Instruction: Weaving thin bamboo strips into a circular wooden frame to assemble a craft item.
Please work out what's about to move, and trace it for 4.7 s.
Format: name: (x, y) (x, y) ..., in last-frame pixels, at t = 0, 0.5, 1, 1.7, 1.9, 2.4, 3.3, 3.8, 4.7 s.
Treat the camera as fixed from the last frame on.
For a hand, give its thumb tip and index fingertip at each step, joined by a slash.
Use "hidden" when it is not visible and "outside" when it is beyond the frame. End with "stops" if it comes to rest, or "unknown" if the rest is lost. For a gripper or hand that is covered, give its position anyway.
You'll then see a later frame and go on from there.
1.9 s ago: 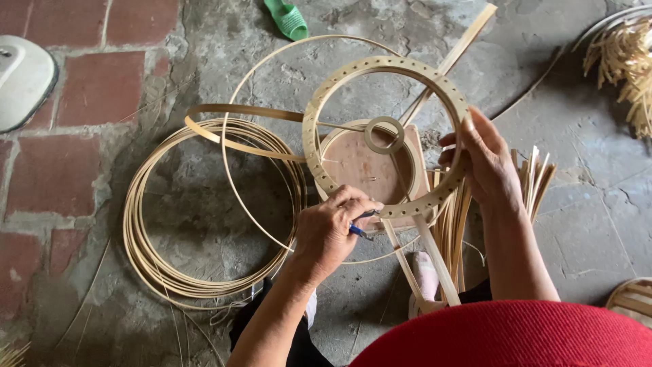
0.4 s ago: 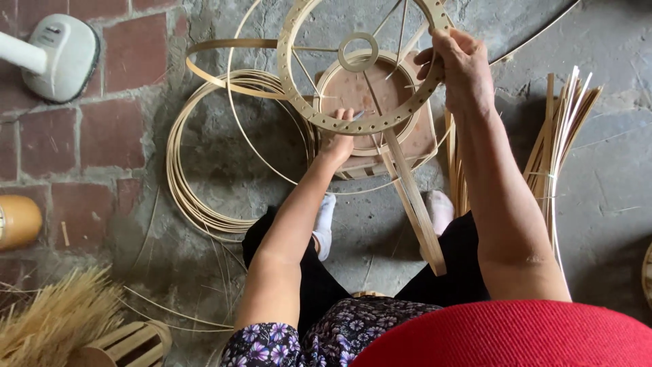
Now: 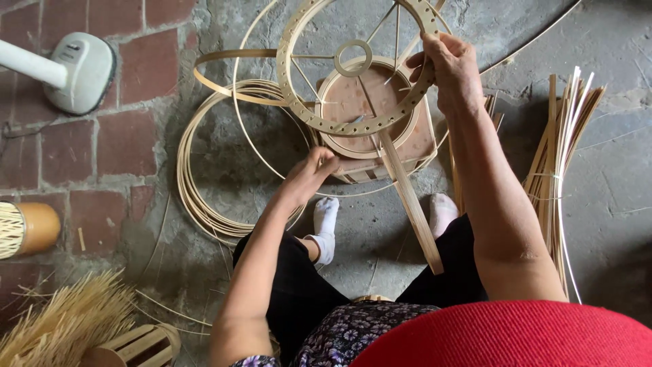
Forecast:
circular wooden frame with bamboo strips: (359, 58) (358, 54) (356, 54) (353, 57) (352, 60) (350, 55) (349, 50) (343, 43) (351, 44)
metal clip with blue handles: hidden (317, 151) (351, 78) (372, 86) (374, 91) (376, 88) (376, 86) (371, 81) (380, 71)
left hand: (335, 159)/(330, 158) (305, 149)/(313, 142) (345, 73)/(347, 49) (363, 69)/(366, 61) (370, 61)/(367, 64) (371, 56)/(367, 63) (373, 55)/(367, 64) (368, 47)/(359, 61) (270, 77)/(260, 75)
right hand: (427, 34)/(421, 51) (429, 31)/(421, 45) (426, 32)/(415, 44) (421, 35)/(414, 48) (420, 36)/(413, 49) (418, 31)/(413, 42) (419, 26)/(411, 43) (411, 22)/(406, 34) (425, 17)/(417, 36)

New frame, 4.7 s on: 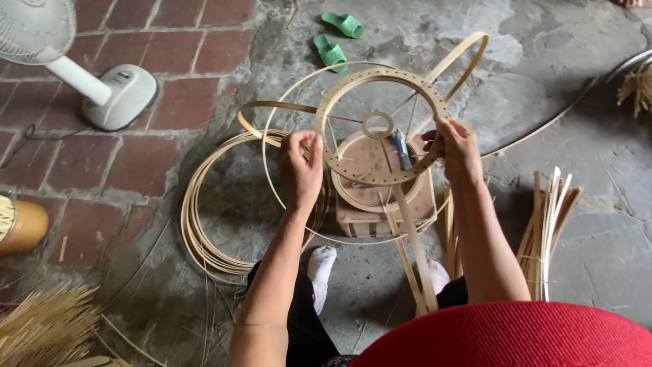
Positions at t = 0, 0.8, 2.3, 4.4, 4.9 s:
circular wooden frame with bamboo strips: (381, 126) (393, 130) (387, 125) (398, 145) (387, 135)
metal clip with blue handles: (401, 149) (418, 154) (414, 152) hidden (412, 158)
left hand: (321, 138)/(313, 135) (339, 149)/(341, 158) (334, 148)/(339, 151) (353, 153)/(359, 164) (340, 150)/(346, 153)
right hand: (440, 117)/(432, 128) (457, 121)/(447, 123) (452, 86)/(445, 96) unknown

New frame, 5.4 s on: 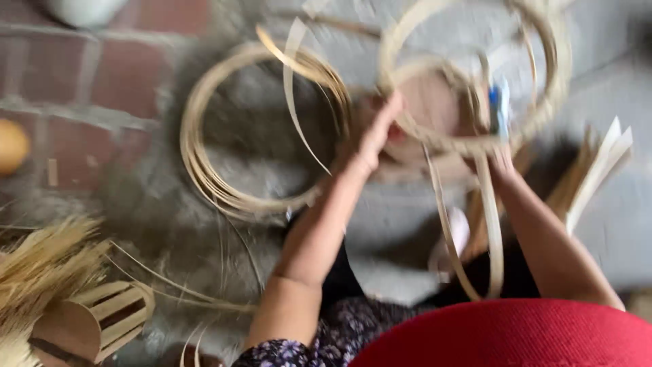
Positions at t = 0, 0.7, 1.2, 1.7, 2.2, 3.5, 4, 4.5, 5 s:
circular wooden frame with bamboo strips: (471, 71) (446, 151) (469, 146) (463, 143) (472, 139) (469, 150) (477, 156) (479, 161) (473, 158)
metal clip with blue handles: (499, 108) (470, 181) (492, 176) (488, 174) (498, 171) hidden (503, 190) stops
metal clip with blue handles: hidden hidden hidden (618, 183) (602, 164) (428, 159) (471, 128) (465, 127) (462, 131)
left hand: (397, 102)/(403, 101) (388, 165)/(393, 172) (405, 160)/(409, 169) (406, 154)/(409, 157) (414, 153)/(417, 159) (409, 164)/(406, 158) (402, 149)/(398, 153) (413, 153)/(417, 162) (406, 158)/(408, 160)
right hand: (469, 148)/(470, 145) (422, 196)/(414, 178) (460, 197)/(454, 195) (605, 202)/(612, 192) (610, 189)/(601, 163) (427, 182)/(432, 158) (481, 139)/(482, 138) (479, 138)/(482, 134) (478, 139)/(479, 140)

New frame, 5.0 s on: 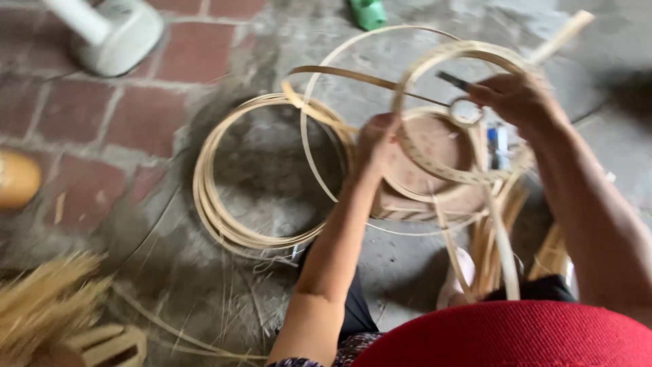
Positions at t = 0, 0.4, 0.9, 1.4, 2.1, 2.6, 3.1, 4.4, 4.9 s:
metal clip with blue handles: (498, 147) (487, 146) (486, 145) (485, 133) (486, 141) (489, 146) (486, 148) (487, 151) (489, 137)
metal clip with blue handles: (455, 82) (439, 82) (454, 61) (387, 113) (402, 131) (407, 130) (405, 129) (407, 132) (411, 128)
left hand: (396, 116)/(398, 119) (392, 112)/(396, 120) (392, 112)/(395, 118) (382, 110)/(393, 108) (401, 115)/(405, 132) (406, 113)/(410, 129) (404, 114)/(408, 130) (404, 114)/(410, 132) (403, 116)/(415, 123)
right hand: (473, 89)/(473, 91) (454, 90)/(457, 92) (471, 73)/(470, 69) (401, 131)/(403, 116) (483, 123)/(483, 117) (479, 124)/(478, 125) (475, 126)/(477, 124) (479, 126)/(480, 125) (419, 148)/(417, 124)

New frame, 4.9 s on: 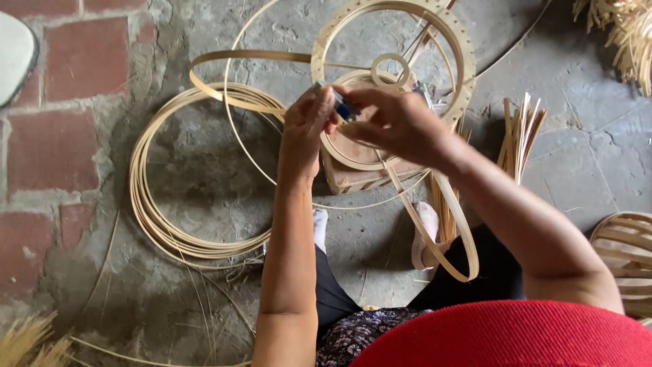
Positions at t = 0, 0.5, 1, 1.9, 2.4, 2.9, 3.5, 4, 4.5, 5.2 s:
circular wooden frame with bamboo strips: (392, 73) (385, 74) (393, 69) (401, 80) (402, 78) (403, 78) (401, 78) (403, 79) (401, 79) (396, 87)
metal clip with blue handles: (425, 97) (416, 94) (428, 104) (434, 114) (437, 113) (438, 112) (437, 113) (437, 114) (436, 115) (430, 125)
metal clip with blue handles: (338, 103) (331, 99) (375, 35) (365, 41) (366, 40) (365, 41) (364, 40) (365, 43) (363, 42) (359, 51)
left hand: (326, 91)/(342, 95) (321, 93)/(336, 87) (341, 100)/(305, 63) (334, 92)/(319, 67) (335, 92)/(321, 66) (334, 90)/(322, 65) (332, 91)/(322, 68) (334, 92)/(324, 73) (328, 86)/(323, 59) (335, 82)/(324, 52)
right hand: (352, 125)/(344, 95) (341, 125)/(342, 106) (386, 53)/(392, 57) (376, 57)/(389, 59) (378, 53)/(388, 57) (379, 54)/(386, 58) (378, 54)/(384, 59) (378, 54)/(383, 59) (377, 55)/(382, 59) (372, 64)/(382, 69)

